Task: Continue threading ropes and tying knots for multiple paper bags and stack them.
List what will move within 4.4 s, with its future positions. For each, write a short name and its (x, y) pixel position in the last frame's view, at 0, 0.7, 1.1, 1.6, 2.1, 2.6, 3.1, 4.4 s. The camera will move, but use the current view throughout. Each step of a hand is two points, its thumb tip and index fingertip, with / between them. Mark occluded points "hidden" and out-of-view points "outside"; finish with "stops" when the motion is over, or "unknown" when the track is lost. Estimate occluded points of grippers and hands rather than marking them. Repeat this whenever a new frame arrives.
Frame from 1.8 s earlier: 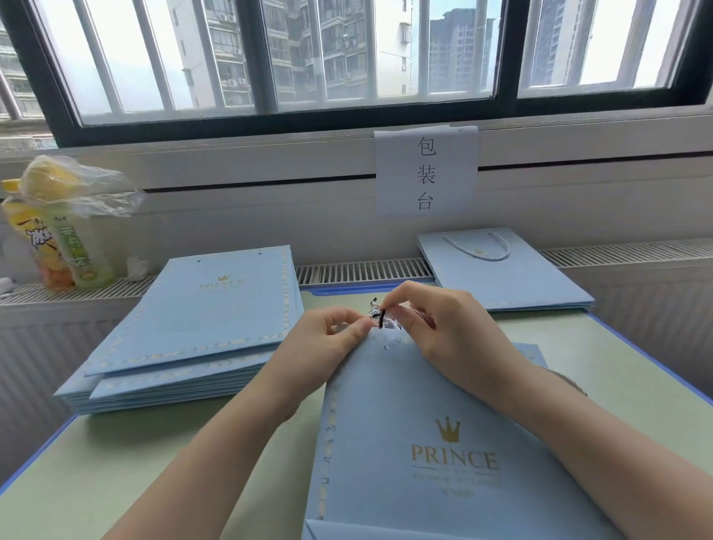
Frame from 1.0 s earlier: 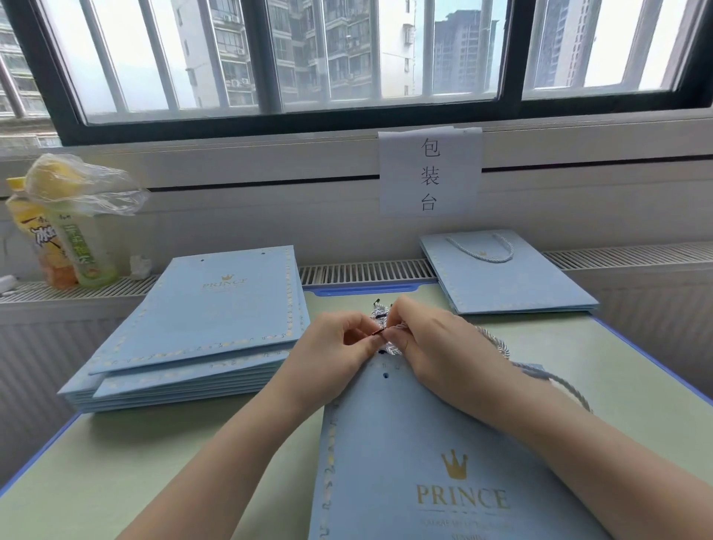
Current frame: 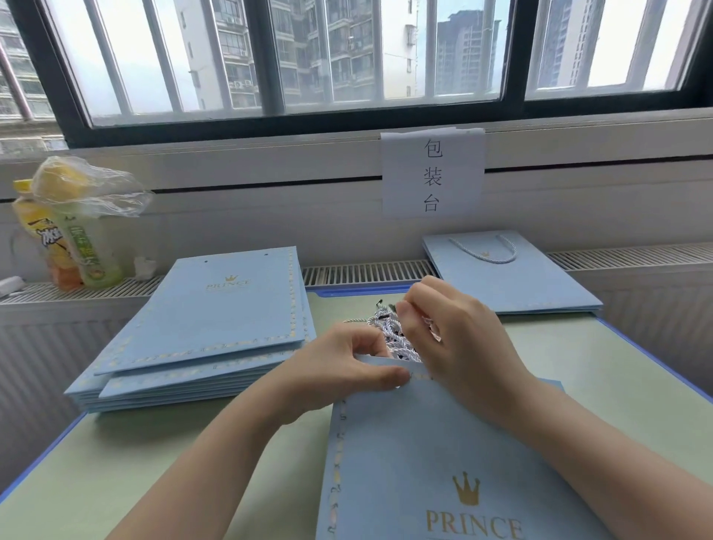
light blue PRINCE paper bag: (468, 507) (457, 490) (454, 485) (451, 485) (453, 486) (455, 492) (459, 506) (455, 497)
twisted silver rope handle with black tips: (405, 310) (395, 323) (392, 328) (377, 343) (391, 343) (402, 341) (400, 357) (405, 351)
left hand: (415, 378)/(380, 375) (394, 343)/(371, 347) (377, 330)/(361, 342) (370, 335)/(362, 347) (373, 334)/(361, 343) (375, 329)/(360, 344) (374, 354)/(361, 378) (378, 322)/(360, 359)
right hand: (401, 298)/(418, 322) (395, 318)/(388, 321) (397, 321)/(386, 326) (380, 333)/(373, 338) (373, 346)/(362, 348) (365, 351)/(367, 346) (359, 378)/(365, 353) (371, 371)/(376, 347)

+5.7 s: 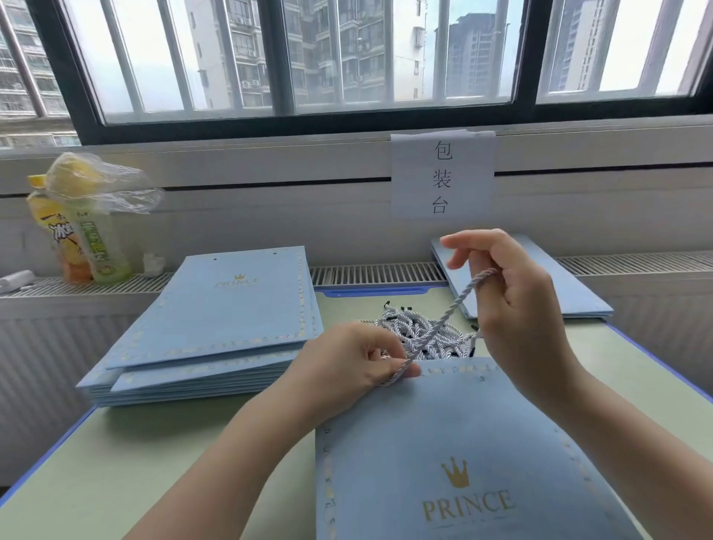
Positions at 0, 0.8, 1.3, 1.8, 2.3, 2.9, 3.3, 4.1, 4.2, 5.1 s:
light blue PRINCE paper bag: (470, 507) (457, 509) (421, 477) (418, 487) (418, 488) (413, 493) (417, 492) (418, 488) (418, 488) (413, 499)
twisted silver rope handle with black tips: (462, 296) (476, 353) (432, 401) (429, 424) (436, 399) (430, 413) (435, 413) (434, 408) (433, 408) (419, 431)
left hand: (418, 365)/(395, 378) (418, 359)/(392, 369) (376, 320)/(365, 339) (378, 337)/(365, 349) (390, 339)/(363, 352) (383, 347)/(378, 335) (394, 334)/(393, 326) (395, 341)/(387, 341) (384, 343)/(385, 336) (376, 341)/(371, 362)
right hand: (476, 261)/(443, 244) (438, 268)/(417, 273) (403, 321)/(392, 323) (389, 337)/(373, 347) (399, 319)/(401, 338) (416, 355)/(392, 349) (400, 330)/(402, 333) (389, 331)/(387, 328) (392, 329)/(389, 328) (379, 347)/(379, 348)

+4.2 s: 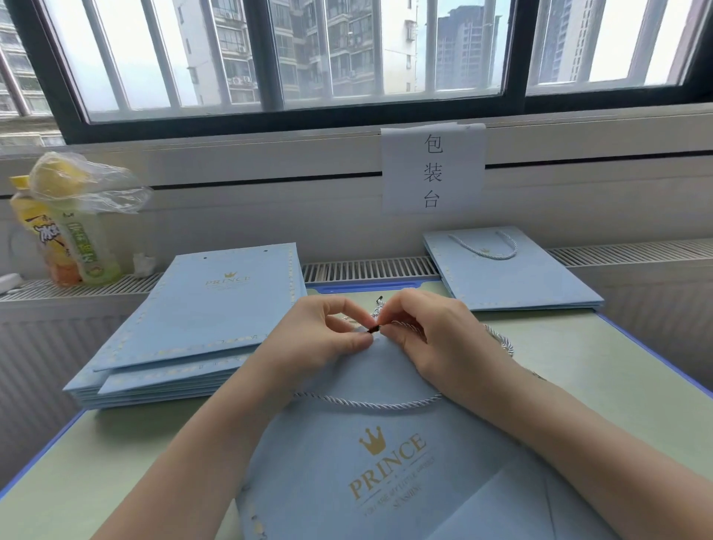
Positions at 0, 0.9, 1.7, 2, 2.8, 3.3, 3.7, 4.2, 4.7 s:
light blue PRINCE paper bag: (410, 481) (405, 493) (407, 492) (407, 494) (409, 494) (410, 496) (408, 494) (455, 439) (434, 387)
twisted silver rope handle with black tips: (423, 402) (410, 425) (414, 418) (415, 417) (414, 416) (417, 418) (414, 419) (460, 342) (454, 314)
left hand: (375, 338)/(375, 331) (367, 337)/(362, 357) (368, 341)/(366, 344) (369, 339)/(367, 341) (367, 336)/(371, 340) (364, 337)/(372, 342) (365, 326)/(362, 343) (353, 298)/(352, 278) (337, 284)/(353, 290)
right hand: (382, 324)/(379, 323) (369, 342)/(369, 343) (380, 336)/(378, 339) (387, 336)/(386, 339) (381, 350)/(374, 348) (379, 346)/(377, 343) (375, 353)/(366, 351) (472, 258)/(464, 256) (482, 252)/(478, 242)

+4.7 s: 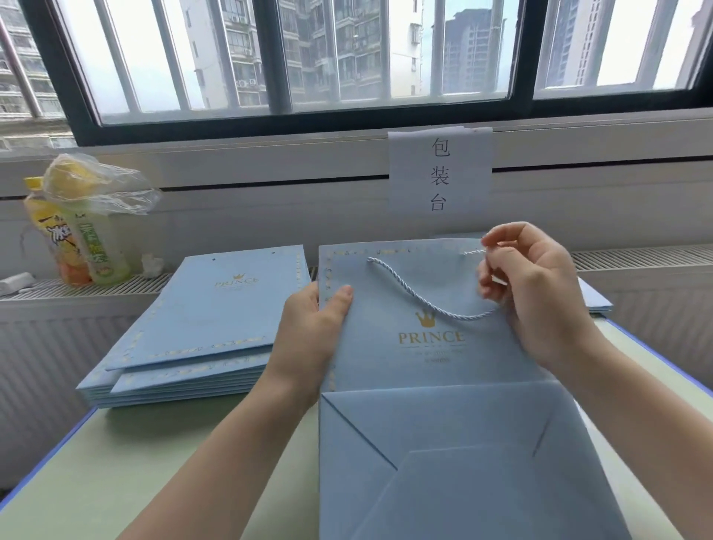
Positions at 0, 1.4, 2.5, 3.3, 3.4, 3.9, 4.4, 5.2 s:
light blue PRINCE paper bag: (442, 390) (450, 480) (430, 350) (417, 344) (426, 328) (467, 280) (421, 172) (379, 249)
twisted silver rope handle with black tips: (462, 317) (513, 446) (446, 288) (431, 305) (422, 308) (474, 247) (481, 216) (412, 235)
left hand: (346, 286)/(362, 293) (400, 320)/(406, 336) (337, 283)/(302, 220) (404, 310)/(414, 297) (411, 316)/(417, 312) (411, 403)/(429, 297) (349, 281)/(338, 279) (366, 296)/(379, 282)
right hand: (491, 256)/(487, 246) (415, 296)/(458, 332) (484, 246)/(461, 257) (485, 234)/(457, 251) (502, 235)/(479, 247) (574, 227)/(549, 227) (535, 221)/(516, 216) (422, 295)/(409, 275)

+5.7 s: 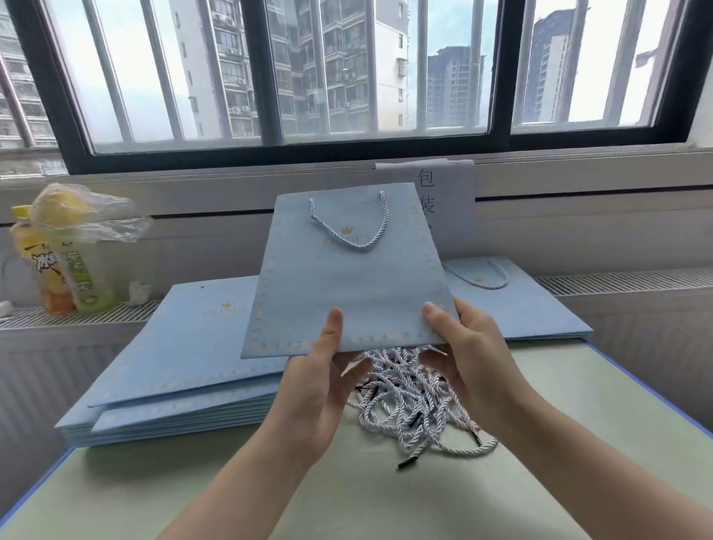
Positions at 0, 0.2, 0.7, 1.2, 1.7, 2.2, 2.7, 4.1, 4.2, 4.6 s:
light blue PRINCE paper bag: (349, 273) (379, 283) (411, 273) (515, 298) (513, 295) (512, 304) stops
light blue PRINCE paper bag: (206, 337) (206, 337) (206, 337) (206, 337) (206, 337) (206, 337) (207, 337) (410, 369) (410, 375) (474, 432)
twisted silver rope handle with black tips: (359, 246) (378, 258) (385, 246) (493, 286) stops
twisted silver rope handle with black tips: hidden hidden hidden hidden hidden (407, 363) (394, 325) hidden hidden (478, 275)
left hand: (342, 309)/(352, 299) (325, 313)/(336, 306) (378, 332)/(382, 329) (390, 374)/(406, 369) (397, 379)/(412, 372) (361, 371)/(381, 358) (310, 351)/(281, 355) (310, 308)/(259, 301) (308, 314)/(269, 315) (357, 366)/(355, 325)
right hand: (421, 307)/(405, 301) (461, 277)/(440, 289) (413, 324)/(413, 320) (510, 325)/(511, 321) (507, 337)/(506, 331) (401, 358)/(398, 350) (403, 332)/(404, 339) (471, 319)/(467, 340) (475, 320)/(474, 339) (483, 272)/(459, 273)

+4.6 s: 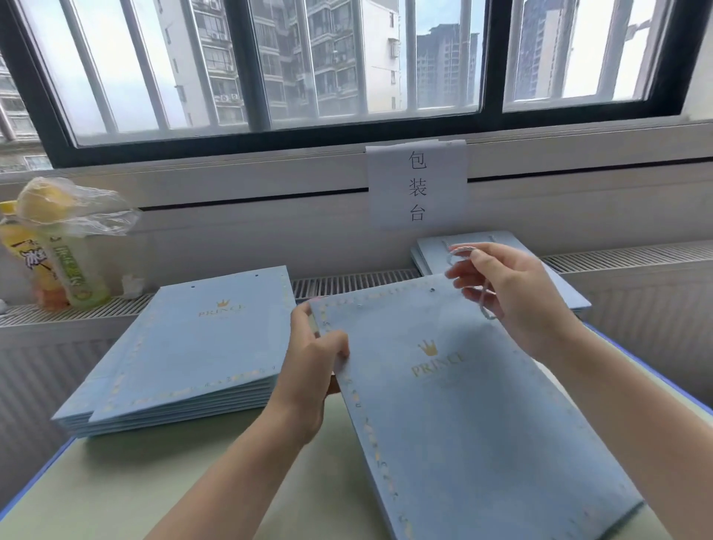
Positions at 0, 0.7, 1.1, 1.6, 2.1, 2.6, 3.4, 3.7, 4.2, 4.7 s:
light blue PRINCE paper bag: (462, 406) (484, 435) (491, 438) (493, 438) (494, 435) (492, 449) (493, 460) (495, 464) (492, 473) (489, 472)
twisted silver rope handle with black tips: (468, 254) (429, 281) (405, 288) (429, 314) (407, 315) (415, 332) (493, 411) (495, 415) (496, 423) (494, 431)
left hand: (349, 348)/(346, 308) (372, 322)/(379, 335) (387, 335)/(386, 349) (380, 325)/(385, 352) (359, 322)/(364, 311) (364, 326)/(370, 331) (341, 309)/(361, 352) (356, 351)/(361, 360) (358, 372)/(362, 363) (361, 351)/(369, 345)
right hand: (473, 251)/(449, 253) (440, 283)/(414, 279) (411, 290)/(383, 290) (421, 284)/(409, 282) (397, 307)/(390, 319) (394, 316)/(408, 340) (374, 339)/(396, 371) (367, 357)/(385, 346) (366, 364)/(385, 360) (369, 387)/(377, 383)

